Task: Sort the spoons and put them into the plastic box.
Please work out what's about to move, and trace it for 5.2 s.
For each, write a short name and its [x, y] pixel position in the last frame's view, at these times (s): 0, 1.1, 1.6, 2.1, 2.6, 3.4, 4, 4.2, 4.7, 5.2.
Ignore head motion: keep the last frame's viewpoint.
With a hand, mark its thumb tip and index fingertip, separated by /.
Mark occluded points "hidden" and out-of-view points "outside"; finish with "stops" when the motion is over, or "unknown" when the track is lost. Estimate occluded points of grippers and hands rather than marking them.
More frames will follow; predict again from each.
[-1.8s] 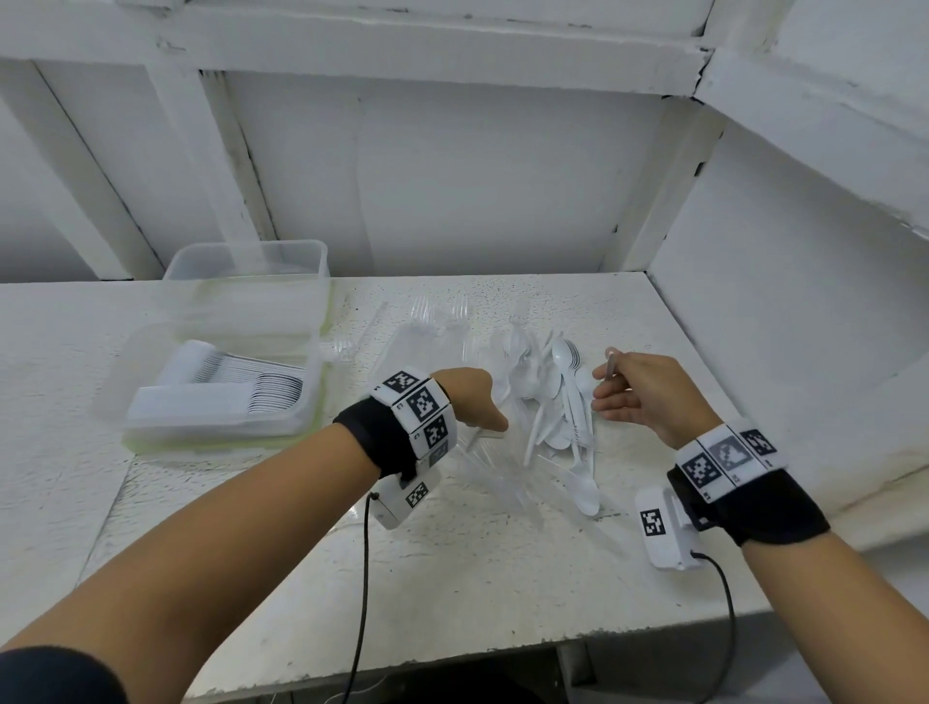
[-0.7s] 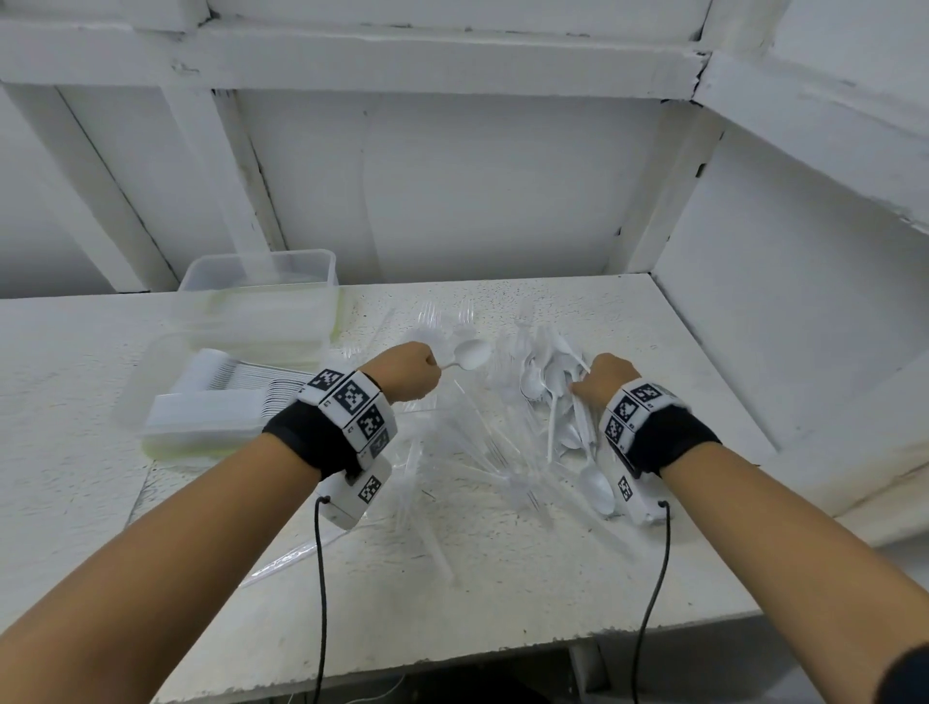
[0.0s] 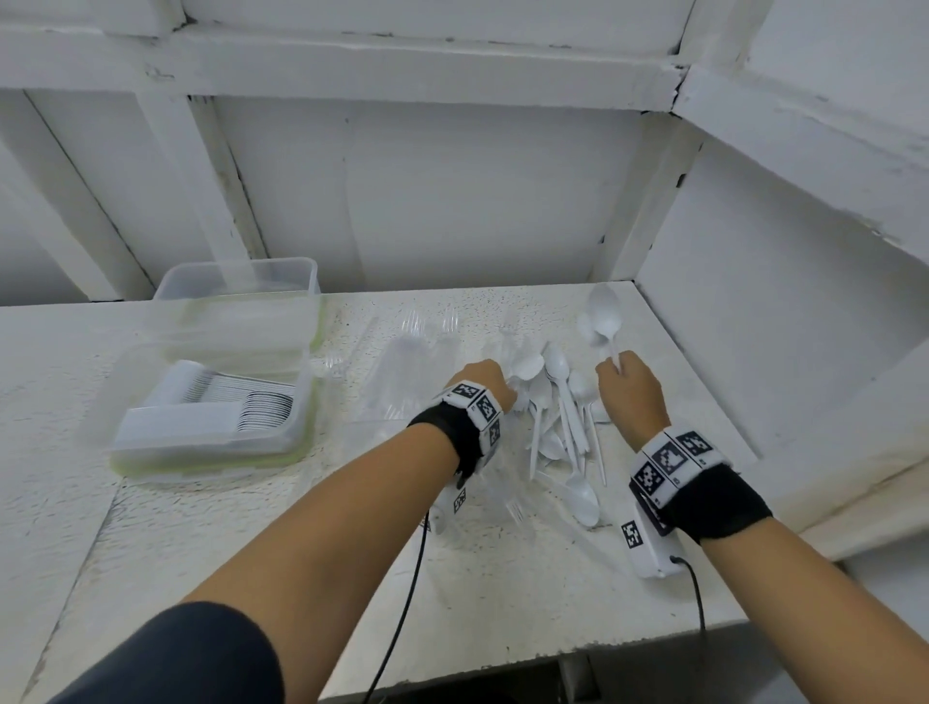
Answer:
bunch of white plastic spoons: [610, 334] [596, 362] [574, 383] [597, 375] [609, 403] [598, 351] [448, 372] [451, 363] [389, 375] [395, 375]
few white plastic spoons: [520, 372] [520, 370] [452, 301] [428, 307] [486, 310] [472, 320] [368, 357] [351, 375] hidden hidden
left hand: [511, 388]/[494, 398] [504, 388]/[493, 391] [442, 318]/[437, 325] [420, 306]/[436, 299] [514, 333]/[502, 349] [472, 340]/[463, 354] [402, 367]/[388, 390] [352, 342]/[385, 376] [368, 371]/[403, 387] [372, 381]/[398, 407]
right hand: [606, 364]/[612, 380] [584, 385]/[588, 399] [565, 409]/[582, 420] [582, 404]/[588, 421] [602, 405]/[594, 405] [581, 369]/[571, 376] [417, 406]/[428, 415] [409, 388]/[433, 407] [372, 379]/[371, 406] [398, 384]/[395, 407]

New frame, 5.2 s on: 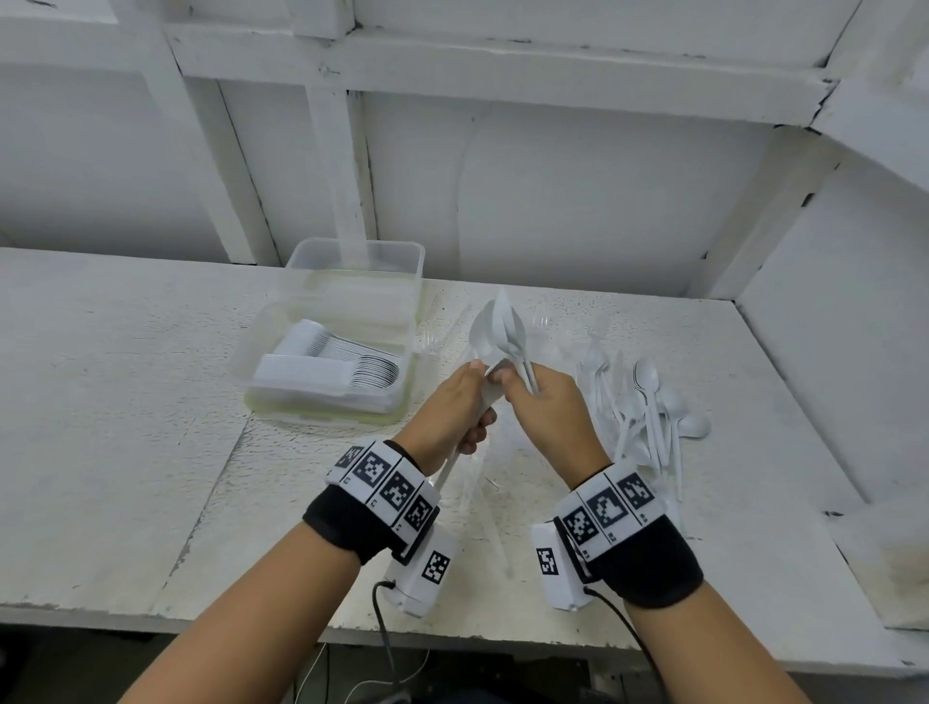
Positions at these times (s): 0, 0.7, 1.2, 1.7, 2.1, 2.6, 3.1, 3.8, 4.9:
bunch of white plastic spoons: [502, 354] [534, 354] [531, 361] [532, 366] [513, 367] [502, 375] [499, 380] [465, 404] [348, 283]
left hand: [480, 357]/[500, 384] [481, 389]/[514, 411] [491, 421]/[526, 438] [504, 407]/[531, 428] [496, 382]/[522, 398] [501, 381]/[531, 388] [495, 390]/[511, 397] [477, 395]/[491, 402] [238, 322]/[244, 318]
right hand: [505, 362]/[499, 383] [530, 346]/[532, 353] [522, 358]/[527, 353] [523, 360]/[532, 362] [547, 355]/[550, 359] [512, 376]/[508, 373] [526, 376]/[509, 364] [509, 408]/[478, 386] [356, 306]/[354, 292]

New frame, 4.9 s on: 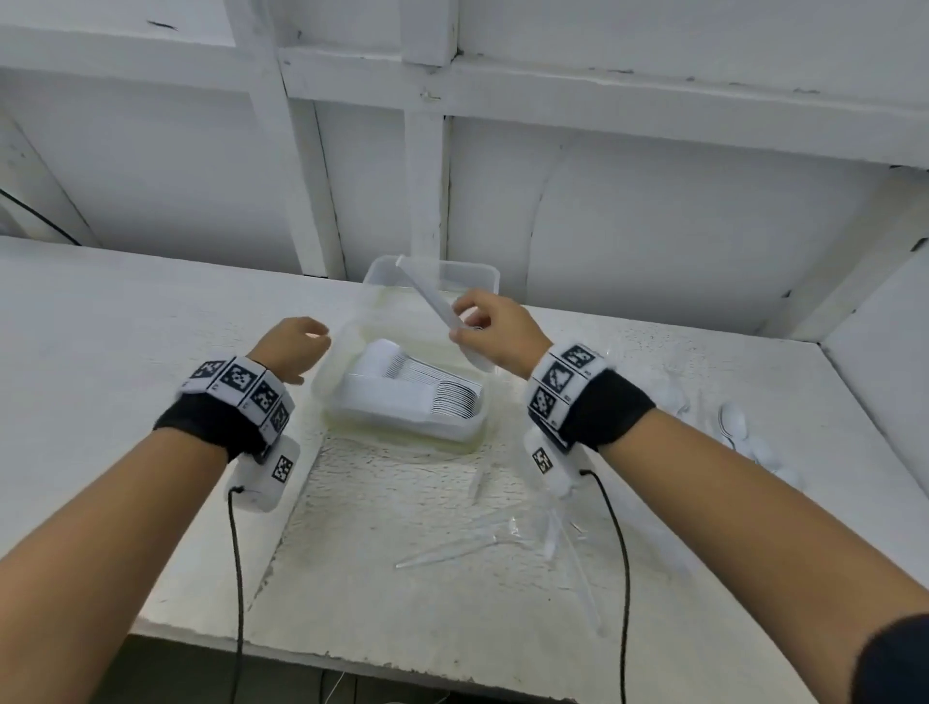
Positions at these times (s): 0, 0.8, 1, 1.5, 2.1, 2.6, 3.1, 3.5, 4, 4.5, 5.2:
bunch of white plastic spoons: [441, 309] [406, 363] [407, 364] hidden hidden hidden hidden hidden hidden hidden hidden
bunch of white plastic spoons: hidden hidden hidden hidden [747, 473] [746, 461] [821, 438] [753, 457] [781, 442] [848, 473] [887, 469]
few white plastic spoons: hidden hidden hidden hidden hidden [717, 426] [758, 440] [735, 432] [733, 427] [789, 483] [784, 463]
left hand: [326, 340]/[327, 335] [332, 354]/[339, 356] [333, 352]/[337, 358] [451, 287]/[466, 289] [726, 472]/[706, 475] [689, 447]/[694, 457] [727, 457]/[729, 468] [703, 452]/[709, 461] [711, 447]/[713, 459] [764, 492]/[754, 501] [768, 466]/[765, 460]
right hand: [448, 333]/[446, 319] [421, 376]/[418, 371] [423, 368]/[434, 377] [582, 339]/[567, 335] [770, 467]/[761, 470] [746, 470]/[772, 485] [799, 459]/[798, 465] [739, 480]/[750, 492] [810, 470]/[818, 485] [857, 506]/[849, 506] [868, 499]/[862, 483]

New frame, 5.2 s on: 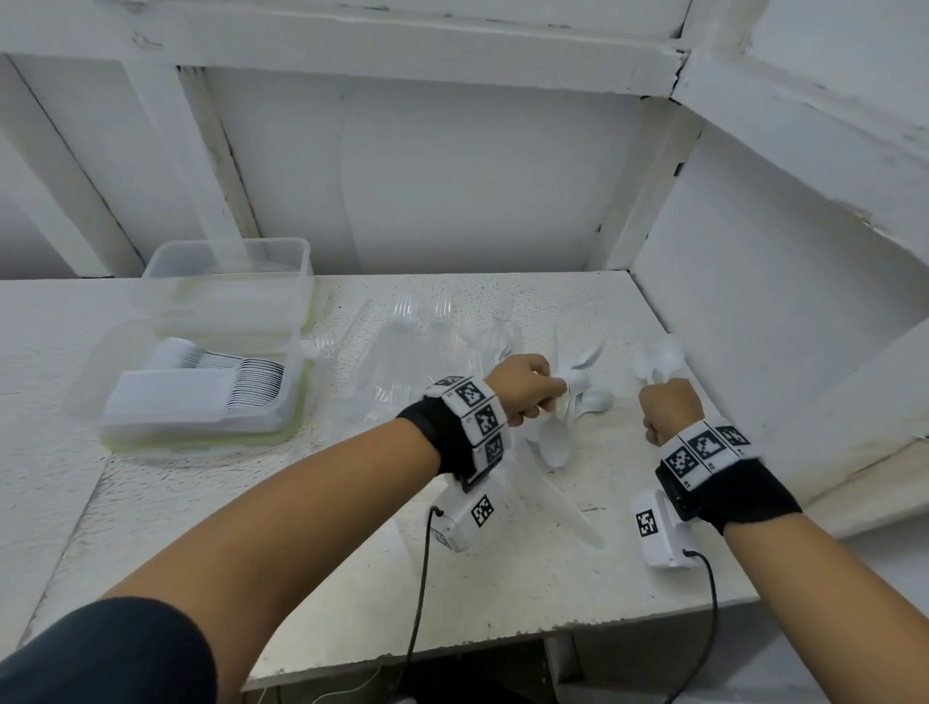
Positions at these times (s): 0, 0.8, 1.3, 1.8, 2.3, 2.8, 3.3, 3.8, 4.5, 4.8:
bunch of white plastic spoons: [660, 370] [580, 317] [528, 367] [572, 314] [621, 363] [619, 351] [521, 320] [432, 317] [435, 336] [438, 336]
few white plastic spoons: [566, 385] [470, 390] [439, 403] [476, 367] [555, 383] [503, 351] [411, 370] [365, 354] [349, 373] [355, 372]
left hand: [557, 390]/[549, 386] [454, 394]/[459, 406] [424, 421]/[444, 399] [477, 382]/[463, 405] [536, 408]/[527, 411] [500, 373]/[500, 387] [418, 387]/[422, 408] [358, 373]/[370, 399] [344, 388]/[364, 395] [335, 386]/[366, 392]
right hand: [650, 399]/[646, 386] [590, 343]/[592, 347] [548, 370]/[550, 380] [565, 326]/[569, 345] [604, 371]/[600, 373] [590, 358]/[597, 371] [481, 325]/[488, 316] [424, 352]/[437, 366] [418, 369]/[435, 387] [421, 369]/[435, 390]

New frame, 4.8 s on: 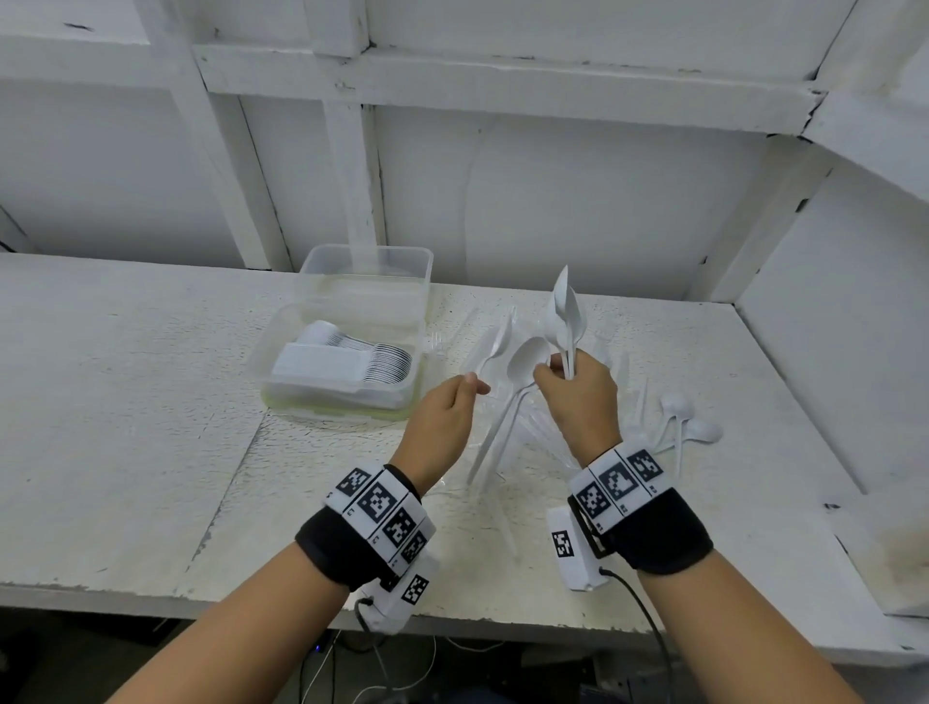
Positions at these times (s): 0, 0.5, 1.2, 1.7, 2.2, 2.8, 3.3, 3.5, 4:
bunch of white plastic spoons: [563, 337] [549, 335] [527, 363] [513, 361] [511, 363] [503, 367] [486, 377] [482, 387] [478, 385]
few white plastic spoons: [486, 360] [498, 400] hidden hidden hidden hidden hidden hidden hidden
left hand: [470, 369]/[491, 380] [497, 407]/[511, 429] [509, 406]/[530, 422] [491, 394]/[514, 408] [485, 405]/[509, 415] [483, 404]/[505, 416] [487, 387]/[508, 382] [485, 388]/[506, 386] [472, 386]/[486, 388]
right hand: [542, 365]/[556, 384] [532, 355]/[539, 382] [514, 341]/[519, 344] [511, 341]/[513, 346] [507, 349]/[506, 354] [495, 356]/[505, 348] [503, 371]/[501, 366] [496, 377]/[492, 378] [504, 376]/[495, 364]

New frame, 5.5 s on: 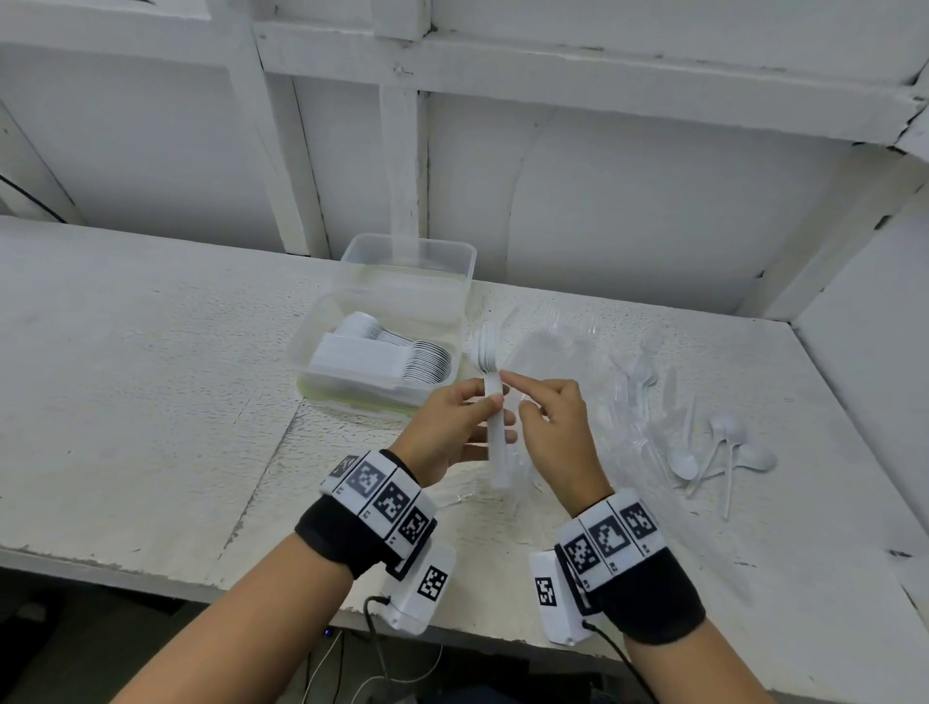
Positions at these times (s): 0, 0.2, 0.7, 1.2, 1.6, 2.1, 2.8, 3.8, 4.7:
bunch of white plastic spoons: [493, 399] [489, 383] [418, 379] [418, 261] [384, 309] [378, 332] [386, 337] hidden hidden
white plastic spoon: [711, 449] [711, 449] [711, 449] [711, 449] [711, 449] [711, 449] [711, 449] [709, 453] [666, 370]
left hand: [501, 393]/[516, 392] [479, 397]/[488, 408] [432, 398]/[432, 383] [336, 322]/[363, 320] [349, 334]/[375, 335] [308, 310]/[309, 307] [305, 308]/[305, 306] [693, 450]/[688, 443] [632, 315]/[643, 323]
right hand: [526, 397]/[499, 369] [532, 371]/[526, 355] [429, 401]/[436, 399] [420, 274]/[420, 265] [399, 319]/[398, 313] [399, 337]/[400, 334] [408, 322]/[407, 331] [749, 448]/[736, 442] [755, 445]/[761, 447]

